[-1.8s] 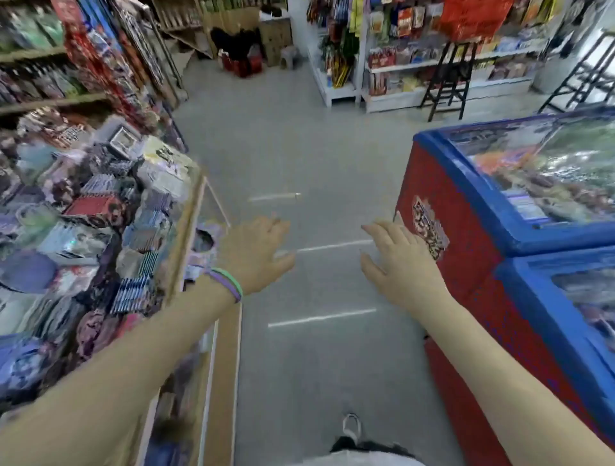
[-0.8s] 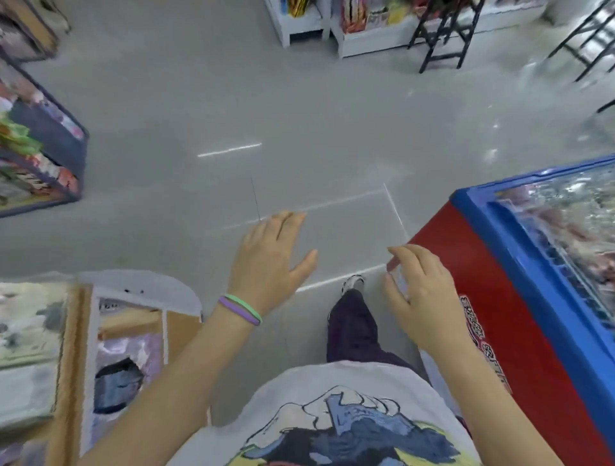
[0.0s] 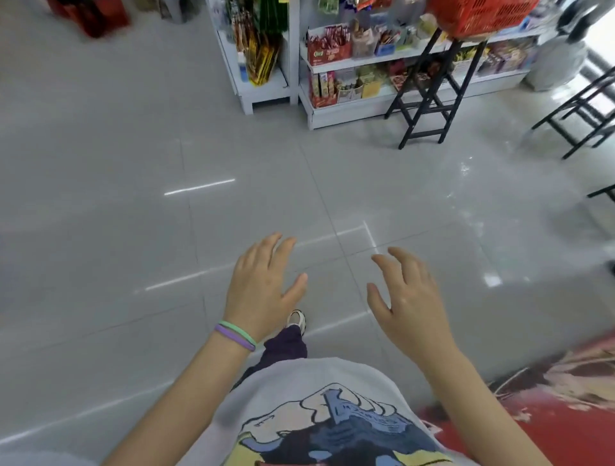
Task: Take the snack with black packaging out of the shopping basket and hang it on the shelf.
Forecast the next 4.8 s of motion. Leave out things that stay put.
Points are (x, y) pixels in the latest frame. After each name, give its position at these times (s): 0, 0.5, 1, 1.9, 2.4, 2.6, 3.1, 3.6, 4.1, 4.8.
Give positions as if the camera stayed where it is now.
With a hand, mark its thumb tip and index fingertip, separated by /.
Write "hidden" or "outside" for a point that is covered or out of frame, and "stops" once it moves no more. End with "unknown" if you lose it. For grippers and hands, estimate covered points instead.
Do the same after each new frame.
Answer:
left hand: (299, 273)/(288, 246) (400, 102)/(395, 92) (457, 9)/(446, 10) outside outside outside outside outside outside outside
right hand: (375, 283)/(379, 263) (453, 127)/(457, 125) (497, 22)/(498, 25) outside outside outside outside outside outside outside

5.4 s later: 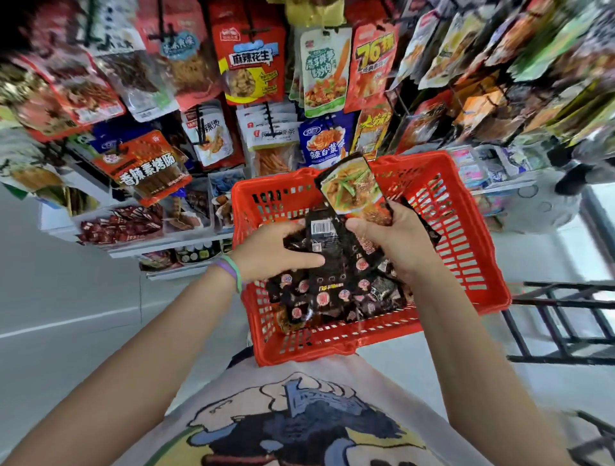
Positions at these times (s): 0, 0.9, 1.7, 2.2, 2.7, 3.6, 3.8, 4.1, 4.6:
bunch of black snack packets: (322, 255) (301, 224) (318, 218) (257, 198) (100, 254) outside hidden hidden hidden
black snack packet with orange front: (357, 195) (444, 199) (341, 184) (230, 175) outside hidden hidden hidden hidden
left hand: (322, 259)/(322, 230) (311, 209)/(272, 190) (372, 173)/(346, 176) (238, 166)/(200, 171) outside unknown
right hand: (346, 223)/(350, 210) (418, 220)/(421, 211) (349, 194)/(363, 173) (220, 213)/(255, 183) outside unknown

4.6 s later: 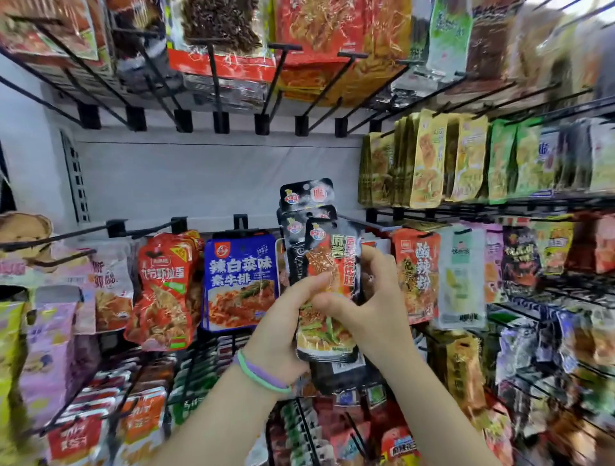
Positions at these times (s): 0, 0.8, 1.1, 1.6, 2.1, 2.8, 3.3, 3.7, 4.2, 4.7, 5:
bunch of black snack packets: (322, 283) (456, 270) (405, 194) (316, 165) (322, 168) (338, 170) (327, 186) (320, 208) (331, 178) (339, 170) (340, 174)
black snack packet with orange front: (329, 286) (551, 278) (494, 209) (408, 161) (405, 140) (404, 136) (403, 132) (403, 132) (403, 132) (403, 132) hidden
black snack packet with orange front: hidden hidden hidden hidden hidden (397, 150) (448, 159) (362, 172) (427, 142) (421, 142) (397, 114)
left hand: (334, 280)/(354, 290) (478, 277)/(471, 256) (417, 188)/(407, 184) (324, 162)/(322, 171) (335, 162)/(326, 176) (373, 168)/(349, 161) (337, 165)/(328, 170) (339, 175)/(326, 168) (341, 154)/(327, 165) (353, 146)/(333, 158) (349, 155)/(340, 160)
right hand: (312, 296)/(339, 253) (515, 277)/(515, 260) (468, 210)/(456, 206) (406, 155)/(426, 125) (408, 133)/(414, 108) (366, 156)/(368, 157) (409, 166)/(411, 157) (352, 177)/(355, 166) (421, 141)/(418, 155) (416, 133)/(416, 146) (415, 137)/(425, 134)

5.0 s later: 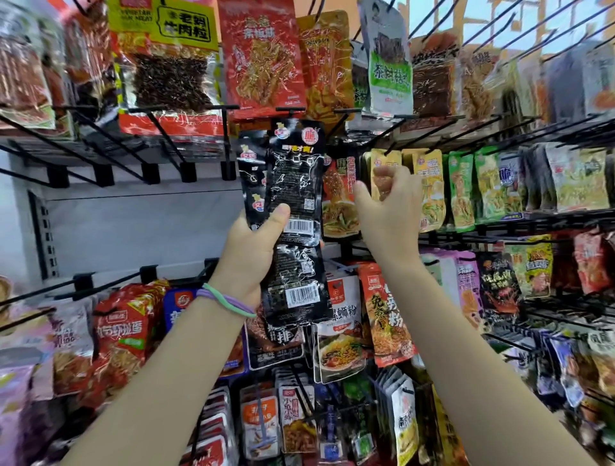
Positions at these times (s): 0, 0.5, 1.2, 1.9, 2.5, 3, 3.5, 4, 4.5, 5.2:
bunch of black snack packets: (286, 219) (274, 248) (267, 232) (257, 237) (264, 218) (269, 203) (276, 205) (264, 208) (252, 206) (265, 211)
black snack packet with orange front: hidden (320, 199) (323, 239) (338, 234) (315, 224) (348, 198) (342, 190) (336, 179) (336, 179) hidden
black snack packet with orange front: hidden hidden hidden hidden hidden hidden hidden (292, 209) (287, 196) (337, 184)
left hand: (291, 201)/(286, 205) (296, 225)/(290, 218) (236, 190)/(265, 204) (273, 235)/(270, 229) (292, 209)/(284, 217) (292, 183)/(274, 189) (296, 187)/(284, 199) (296, 184)/(283, 199) (270, 185)/(266, 185) (268, 185)/(259, 204)
right hand: (357, 178)/(368, 174) (304, 196)/(307, 194) (307, 240)/(309, 230) (319, 230)/(325, 238) (313, 238)/(301, 226) (341, 183)/(363, 172) (340, 176)/(359, 163) (292, 218)/(307, 220) (299, 213)/(296, 202) (344, 175)/(349, 162)

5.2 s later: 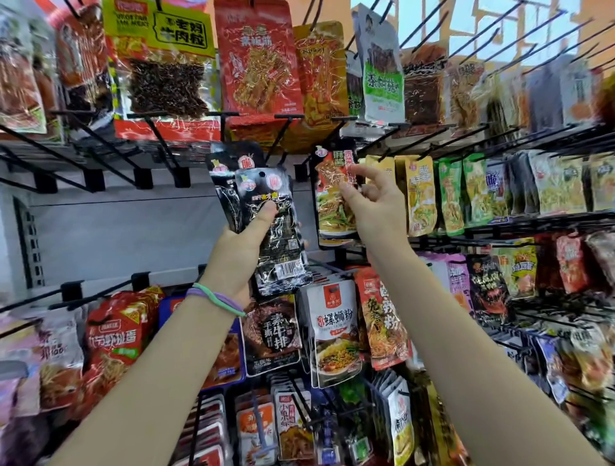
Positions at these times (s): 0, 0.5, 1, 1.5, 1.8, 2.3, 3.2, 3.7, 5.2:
bunch of black snack packets: (264, 216) (270, 214) (263, 209) (252, 199) (260, 188) (281, 211) (268, 213) (258, 209) (276, 214)
black snack packet with orange front: hidden hidden (323, 211) (295, 219) (307, 206) (341, 189) (337, 181) (337, 181) hidden
black snack packet with orange front: hidden hidden hidden hidden hidden hidden (301, 215) (290, 208) (338, 192)
left hand: (269, 191)/(257, 210) (288, 190)/(277, 204) (275, 172)/(268, 192) (261, 179)/(262, 194) (294, 199)/(286, 197) (300, 198)/(291, 202) (264, 179)/(286, 196) (256, 193)/(269, 206) (269, 185)/(265, 206)
right hand: (342, 181)/(347, 169) (342, 191)/(342, 183) (320, 207)/(332, 209) (307, 216)/(302, 195) (316, 209)/(324, 206) (350, 186)/(360, 192) (291, 217)/(301, 219) (276, 214)/(291, 206) (344, 180)/(351, 182)

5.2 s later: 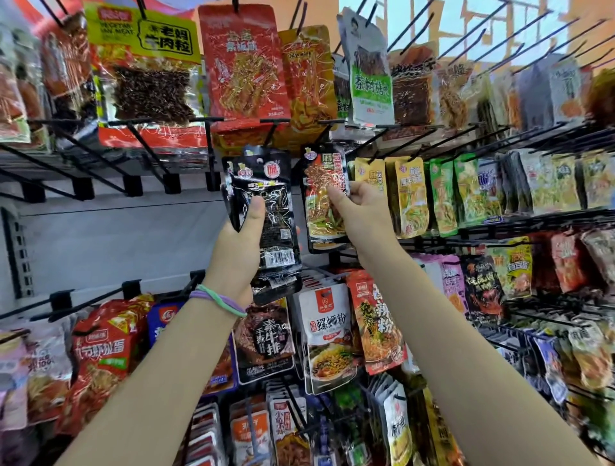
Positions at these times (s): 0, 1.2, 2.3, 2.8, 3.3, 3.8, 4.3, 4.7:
bunch of black snack packets: (264, 219) (257, 219) (250, 206) (259, 210) (259, 211) (268, 224) stops
black snack packet with orange front: hidden (289, 221) (296, 216) (327, 192) (328, 201) (328, 193) (328, 182) (328, 182)
black snack packet with orange front: hidden hidden hidden hidden (278, 210) (311, 205) (294, 206) (308, 213)
left hand: (254, 190)/(255, 211) (254, 181)/(253, 206) (269, 192)/(267, 201) (265, 202)/(273, 210) (281, 213)/(281, 211) (274, 198)/(285, 212) (286, 196)/(296, 215) (296, 202)/(289, 211)
right hand: (332, 183)/(340, 185) (307, 217)/(314, 230) (304, 218)/(307, 239) (339, 186)/(335, 200) (336, 197)/(350, 199) (311, 214)/(317, 213) (293, 220)/(297, 224) (310, 217)/(330, 206)

